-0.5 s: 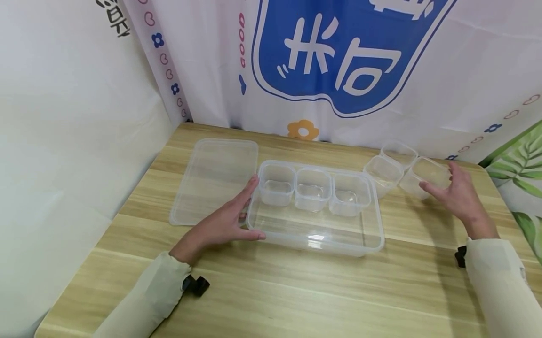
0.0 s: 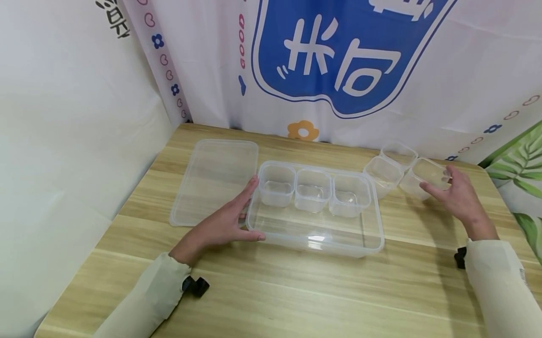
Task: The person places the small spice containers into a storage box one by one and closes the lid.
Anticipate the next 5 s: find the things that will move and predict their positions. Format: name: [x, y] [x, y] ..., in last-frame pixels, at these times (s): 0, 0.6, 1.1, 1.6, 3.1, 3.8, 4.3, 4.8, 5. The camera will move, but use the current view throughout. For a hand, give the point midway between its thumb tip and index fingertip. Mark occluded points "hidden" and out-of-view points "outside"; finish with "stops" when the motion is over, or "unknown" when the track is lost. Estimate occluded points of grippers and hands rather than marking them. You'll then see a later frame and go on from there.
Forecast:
small clear plastic container: [424, 178] [425, 179] [427, 181] [438, 181] [395, 173] [336, 187] [307, 194] [289, 204] [284, 207]
right hand: [426, 174] [428, 173] [430, 173] [438, 175] [392, 174] [332, 185] [303, 194] [287, 203] [282, 206]

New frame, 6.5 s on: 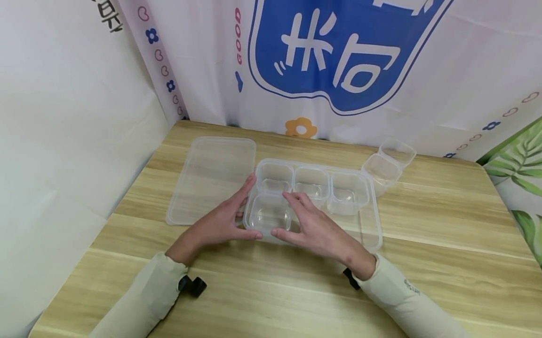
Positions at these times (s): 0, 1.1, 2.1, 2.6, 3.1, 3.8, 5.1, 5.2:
right hand: [270, 210] [283, 211] [372, 163] [374, 166] [377, 169] [381, 170] stops

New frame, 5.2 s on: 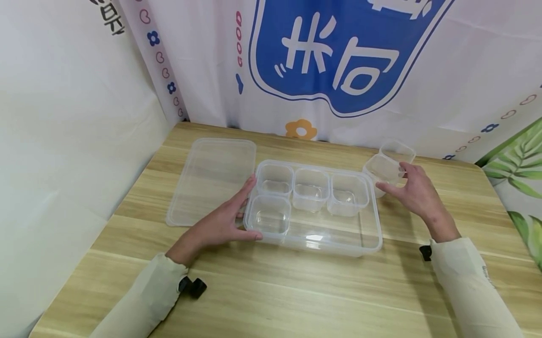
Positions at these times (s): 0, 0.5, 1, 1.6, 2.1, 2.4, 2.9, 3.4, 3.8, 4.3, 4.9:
small clear plastic container: [383, 174] [385, 170] [394, 161] [388, 161] [368, 174] [353, 185] [338, 200] [326, 210] [318, 217] [313, 219] [310, 220]
right hand: [379, 174] [382, 169] [393, 160] [388, 161] [369, 175] [353, 186] [336, 200] [324, 209] [317, 215] [313, 219] [309, 219]

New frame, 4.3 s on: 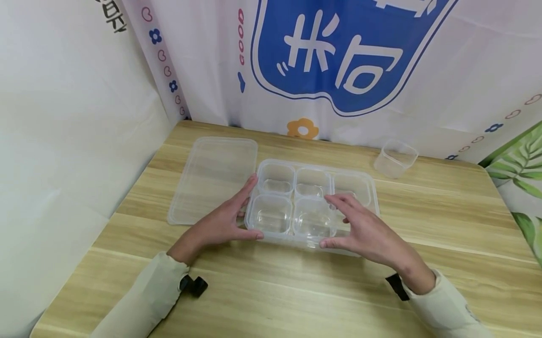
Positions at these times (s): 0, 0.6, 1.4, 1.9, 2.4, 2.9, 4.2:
right hand: [314, 219] [311, 219] [310, 219] [311, 219] [318, 213] [345, 187] [398, 149]

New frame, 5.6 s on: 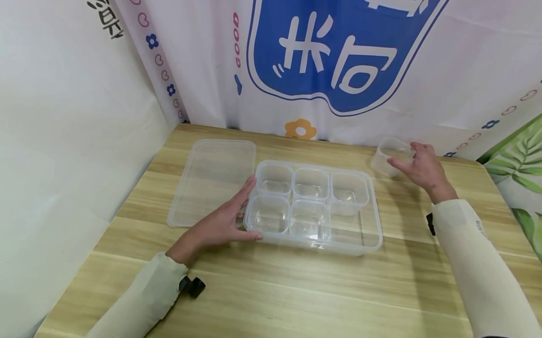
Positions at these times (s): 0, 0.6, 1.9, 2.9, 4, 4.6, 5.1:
small clear plastic container: [393, 158] [409, 158] [397, 184] [367, 214] [358, 224] stops
right hand: [392, 151] [410, 152] [395, 184] [367, 213] [353, 221] stops

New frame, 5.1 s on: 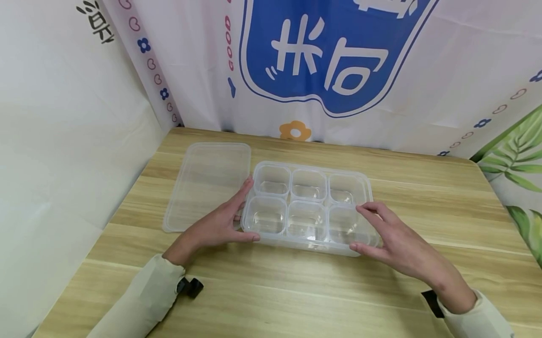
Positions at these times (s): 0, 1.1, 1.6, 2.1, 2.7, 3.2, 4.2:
left hand: [249, 207] [244, 201] [234, 172] [223, 151] [221, 149] [221, 151] [195, 138]
right hand: [346, 226] [355, 219] stops

